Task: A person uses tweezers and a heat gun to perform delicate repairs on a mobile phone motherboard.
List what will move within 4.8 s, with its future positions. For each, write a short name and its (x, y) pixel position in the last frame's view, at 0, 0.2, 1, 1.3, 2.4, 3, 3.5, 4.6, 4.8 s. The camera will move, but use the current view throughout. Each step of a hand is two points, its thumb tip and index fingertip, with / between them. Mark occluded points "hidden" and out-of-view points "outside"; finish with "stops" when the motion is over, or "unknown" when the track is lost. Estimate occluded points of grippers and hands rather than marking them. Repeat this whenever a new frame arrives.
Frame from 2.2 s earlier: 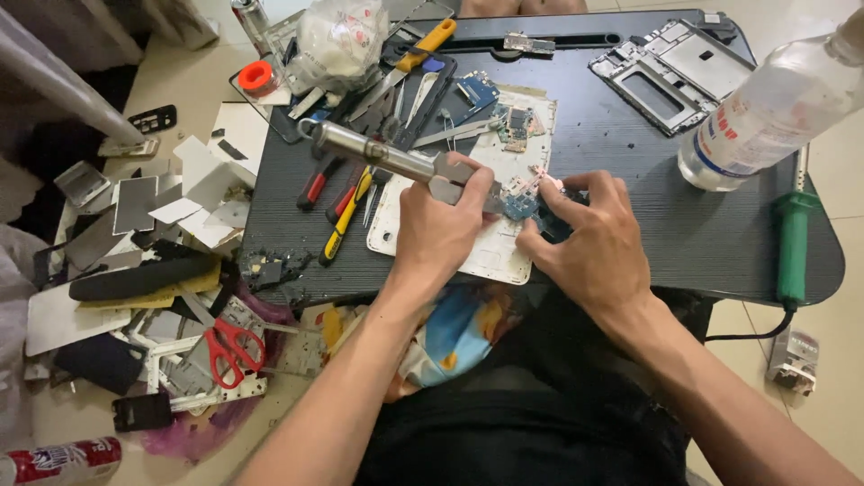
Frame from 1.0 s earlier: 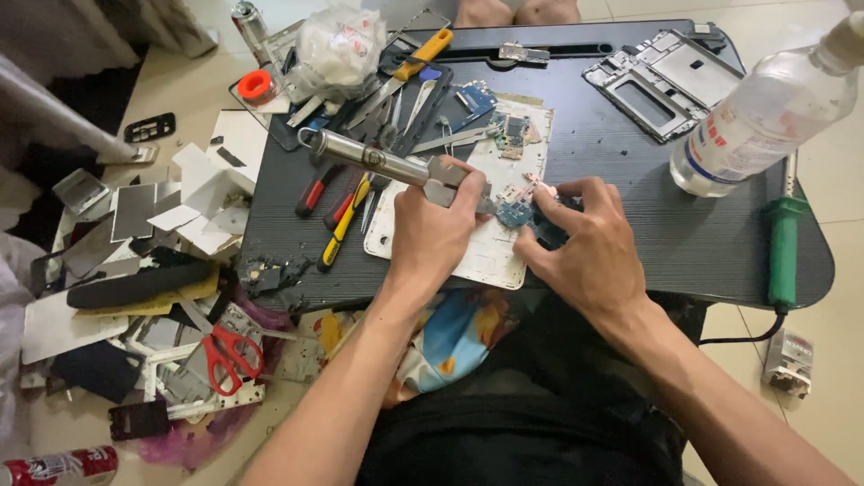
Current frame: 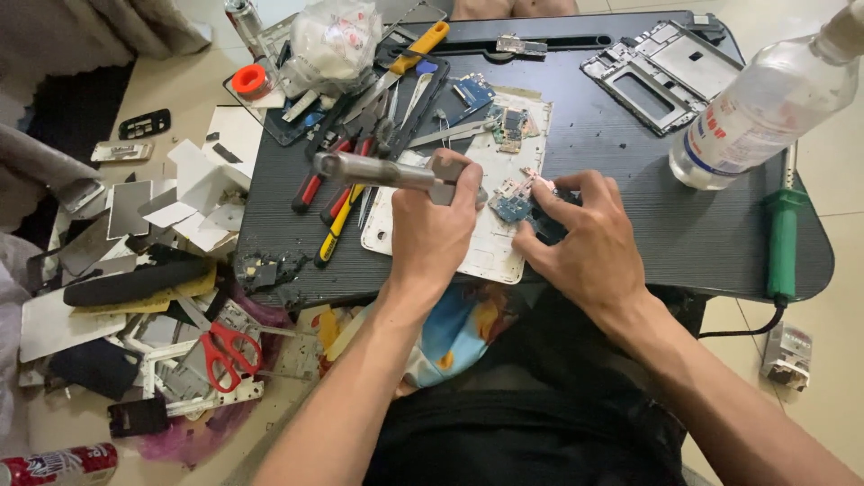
left hand: (472, 165)/(478, 176) (482, 164)/(485, 174) (491, 167)/(492, 173) (476, 163)/(482, 172) (483, 169)/(486, 178) (483, 168)/(483, 177) (478, 169)/(481, 180) (488, 168)/(488, 175) (480, 168)/(481, 177)

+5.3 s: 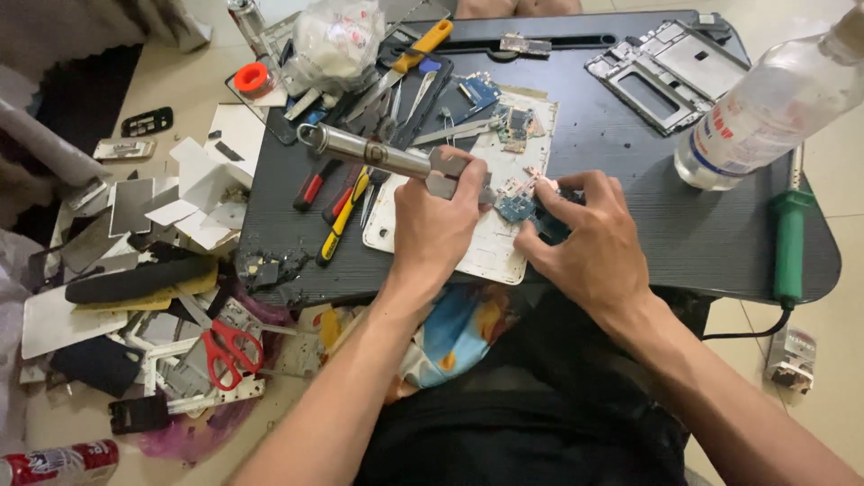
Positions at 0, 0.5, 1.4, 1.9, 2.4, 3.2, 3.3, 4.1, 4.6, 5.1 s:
steel-handled knife: (419, 165) (416, 174) (423, 175) (425, 172) (433, 174) (432, 177) (432, 179) (432, 183) (427, 177) (402, 166)

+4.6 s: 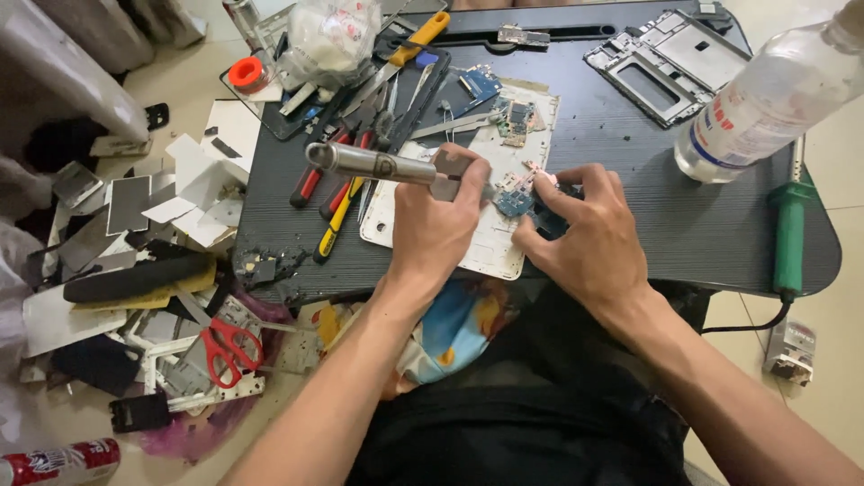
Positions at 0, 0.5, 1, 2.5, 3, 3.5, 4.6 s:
steel-handled knife: (424, 171) (398, 160) (363, 146) (343, 130) stops
left hand: (483, 160)/(486, 169) (477, 151)/(480, 161) (405, 81)/(434, 131) (471, 168)/(463, 161) (469, 164)/(465, 164) (469, 166)/(465, 166) (454, 170)/(466, 165)

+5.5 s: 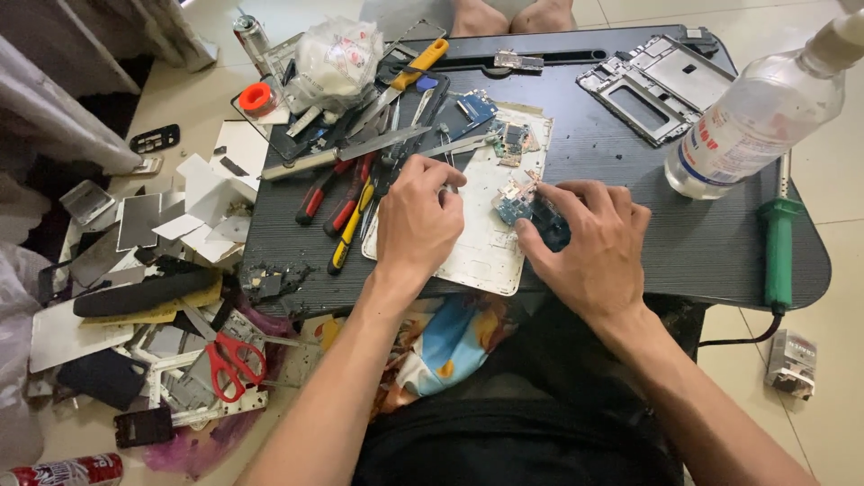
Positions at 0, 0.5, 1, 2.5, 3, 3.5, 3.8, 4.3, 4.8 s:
silver tweezers: (455, 146) (455, 146) (457, 156) (445, 194) (448, 195) (453, 197) stops
left hand: (445, 199)/(464, 190) (448, 197)/(467, 183) (461, 195)/(469, 189) (435, 158)/(435, 159) (445, 160)/(435, 166) (451, 163)/(439, 181) stops
right hand: (521, 228)/(544, 193) (524, 228)/(543, 192) (522, 227)/(543, 192) (519, 225)/(541, 192) (520, 222)/(542, 193) (520, 224)/(543, 192) (520, 225)/(541, 192) (518, 228)/(536, 195) (515, 225)/(526, 183)

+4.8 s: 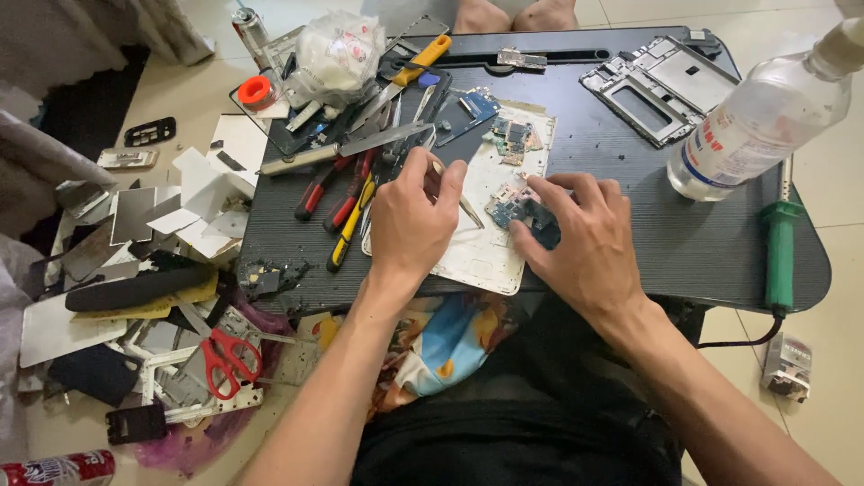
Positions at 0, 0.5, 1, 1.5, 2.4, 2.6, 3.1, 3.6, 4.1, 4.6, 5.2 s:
blue phone motherboard: (522, 212) (517, 215) (514, 223) (511, 227) (506, 224) (505, 223) (511, 219) (516, 220) (515, 215) (519, 212) (518, 219)
silver tweezers: (460, 200) (460, 198) (468, 188) (448, 204) (459, 194) (463, 196) (465, 189) (458, 184) (439, 177) (432, 164) (458, 182)
left hand: (462, 162)/(448, 175) (463, 161)/(449, 180) (474, 147)/(467, 177) (453, 164)/(464, 187) (460, 204)/(479, 189) (461, 205)/(480, 190) (471, 203)/(481, 186) (483, 203)/(489, 196) (472, 188)/(467, 189) (452, 197)/(443, 167) (476, 191)/(471, 202)
right hand: (518, 224)/(531, 182) (499, 227)/(510, 188) (496, 221)/(498, 214) (487, 221)/(487, 215) (484, 225)/(490, 213) (485, 223)/(491, 211) (491, 217)/(496, 215) (499, 209)/(500, 211) (502, 200)/(513, 201) (507, 229)/(536, 184) (508, 231)/(528, 196)

